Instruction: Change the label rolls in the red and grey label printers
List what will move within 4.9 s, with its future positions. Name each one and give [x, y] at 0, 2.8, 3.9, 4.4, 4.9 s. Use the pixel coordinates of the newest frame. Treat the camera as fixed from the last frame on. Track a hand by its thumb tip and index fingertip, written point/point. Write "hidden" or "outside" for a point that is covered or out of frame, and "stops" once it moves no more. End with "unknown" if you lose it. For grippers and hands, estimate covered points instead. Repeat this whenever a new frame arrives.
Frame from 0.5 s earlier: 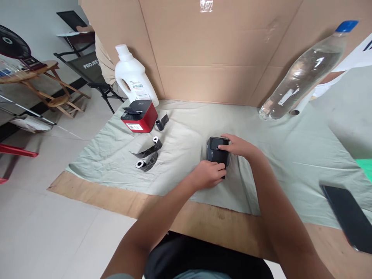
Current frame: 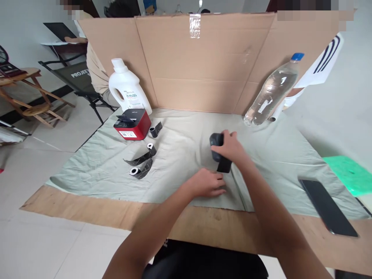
grey label printer: [219, 147] [268, 150] stops
red label printer with black lid: [133, 125] [208, 134] [210, 135] [210, 135] [210, 132]
left hand: [225, 190]/[220, 184] [194, 136]/[197, 131] [198, 140]/[201, 138] [207, 149]/[211, 141] [206, 149]/[210, 142]
right hand: [213, 146]/[221, 136] [216, 136]/[220, 121] [222, 135]/[219, 122] [227, 124]/[226, 112] [220, 121]/[214, 120]

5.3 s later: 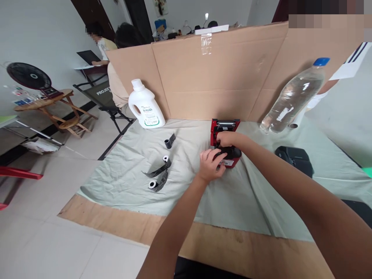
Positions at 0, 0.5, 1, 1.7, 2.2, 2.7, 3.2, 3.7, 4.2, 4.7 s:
black label roll with white core: [169, 143] [169, 143] [169, 143] [169, 143] [168, 144] [194, 140] [224, 145] [221, 143] hidden hidden
black label roll with white core: hidden [223, 133] [163, 164] [163, 189] stops
left hand: [222, 163]/[225, 155] [218, 159]/[212, 147] [219, 159]/[213, 145] [219, 158]/[216, 145] [221, 160]/[215, 145] [218, 158]/[214, 147] [220, 164]/[217, 149] [220, 164]/[221, 152] [220, 164]/[222, 154] [222, 166]/[224, 158]
right hand: [222, 147]/[221, 149] [224, 121]/[222, 125] [160, 168]/[159, 164] [162, 193]/[161, 186] [168, 145]/[164, 145] [188, 130]/[193, 133] [224, 138]/[224, 139] [222, 142]/[220, 145] [231, 126]/[230, 120] [236, 142]/[238, 133]

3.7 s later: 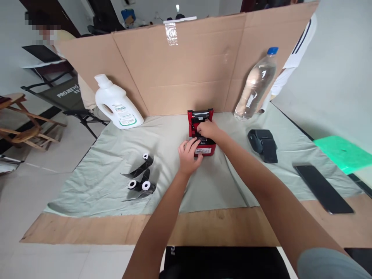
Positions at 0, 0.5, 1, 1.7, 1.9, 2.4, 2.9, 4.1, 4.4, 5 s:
grey label printer: [262, 143] [262, 143] [262, 143] [262, 143] [262, 143] [262, 143] [262, 143] [263, 143] [261, 145] [198, 161]
red label printer with black lid: [202, 136] [202, 134] [202, 137] [202, 137] [202, 138] [177, 128] [122, 138] stops
left hand: [200, 152]/[200, 141] [200, 152]/[201, 143] [201, 154]/[203, 147] [194, 135]/[192, 128] [194, 134]/[191, 128] unknown
right hand: [200, 132]/[199, 135] [206, 115]/[204, 110] [212, 129]/[213, 121] [210, 133]/[210, 124] [212, 132]/[210, 127] [176, 142]/[178, 126] [124, 151]/[125, 139] [275, 138]/[276, 137] [276, 134]/[269, 136] [205, 152]/[203, 147]

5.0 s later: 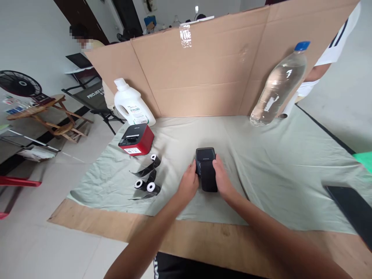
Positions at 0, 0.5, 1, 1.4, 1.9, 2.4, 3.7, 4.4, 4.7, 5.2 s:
grey label printer: [206, 167] [207, 166] [206, 163] [208, 164] [207, 159] [207, 160] [206, 147] [205, 150] [205, 162] [207, 158]
black label roll with white core: [155, 160] [155, 160] [155, 160] [155, 160] [155, 160] [155, 160] [155, 160] [163, 152] [195, 150] [207, 153]
black label roll with white core: hidden hidden hidden hidden [207, 155] [209, 144] [167, 151] stops
left hand: [195, 173]/[198, 157] [192, 173]/[197, 155] [193, 172]/[198, 155] [200, 166]/[197, 156] [200, 166]/[198, 155] [193, 162]/[197, 156] [192, 165]/[198, 159] [192, 162]/[193, 156] [189, 161]/[187, 153] [201, 175]/[196, 158]
right hand: [214, 159]/[212, 152] [214, 161]/[217, 150] [211, 162]/[217, 150] [218, 158]/[217, 148] [206, 155]/[209, 154] [209, 144]/[212, 147] [168, 150]/[167, 148] [159, 156]/[161, 153] [195, 145]/[197, 148] [205, 151]/[202, 147]

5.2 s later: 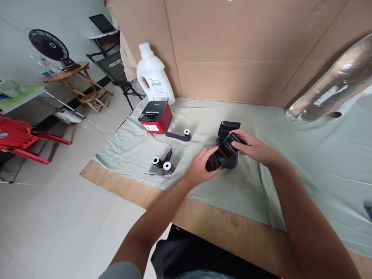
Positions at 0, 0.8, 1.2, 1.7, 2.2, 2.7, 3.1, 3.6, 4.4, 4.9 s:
grey label printer: [229, 149] [226, 149] [226, 149] [226, 150] [226, 156] [224, 157] [245, 147] [304, 154] [311, 154] [311, 154]
left hand: [219, 165]/[218, 147] [213, 162]/[227, 161] [215, 163]/[228, 163] [217, 165]/[228, 166] [221, 169]/[231, 169] [221, 169]/[230, 168] [228, 177]/[234, 167] [230, 186]/[236, 170] [218, 179]/[219, 180] [143, 113]/[148, 113]
right hand: [231, 141]/[227, 136] [229, 139]/[224, 137] [227, 143]/[224, 141] [234, 130]/[234, 121] [232, 146]/[230, 146] [225, 145]/[226, 138] [239, 148]/[252, 132] [294, 146]/[315, 134] [180, 123]/[177, 119] unknown

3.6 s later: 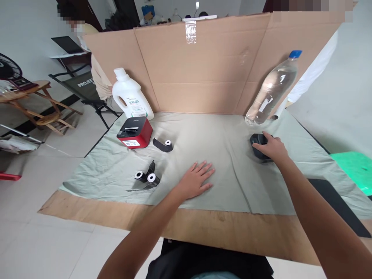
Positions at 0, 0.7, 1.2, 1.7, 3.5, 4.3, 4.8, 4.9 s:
red label printer with black lid: [135, 133] [135, 133] [133, 131] [132, 109] [214, 142] stops
left hand: [212, 185]/[215, 170] [200, 180]/[200, 180] [122, 130]/[127, 129] [118, 110]/[119, 100] unknown
right hand: [253, 143]/[264, 132] [160, 135]/[157, 132] unknown

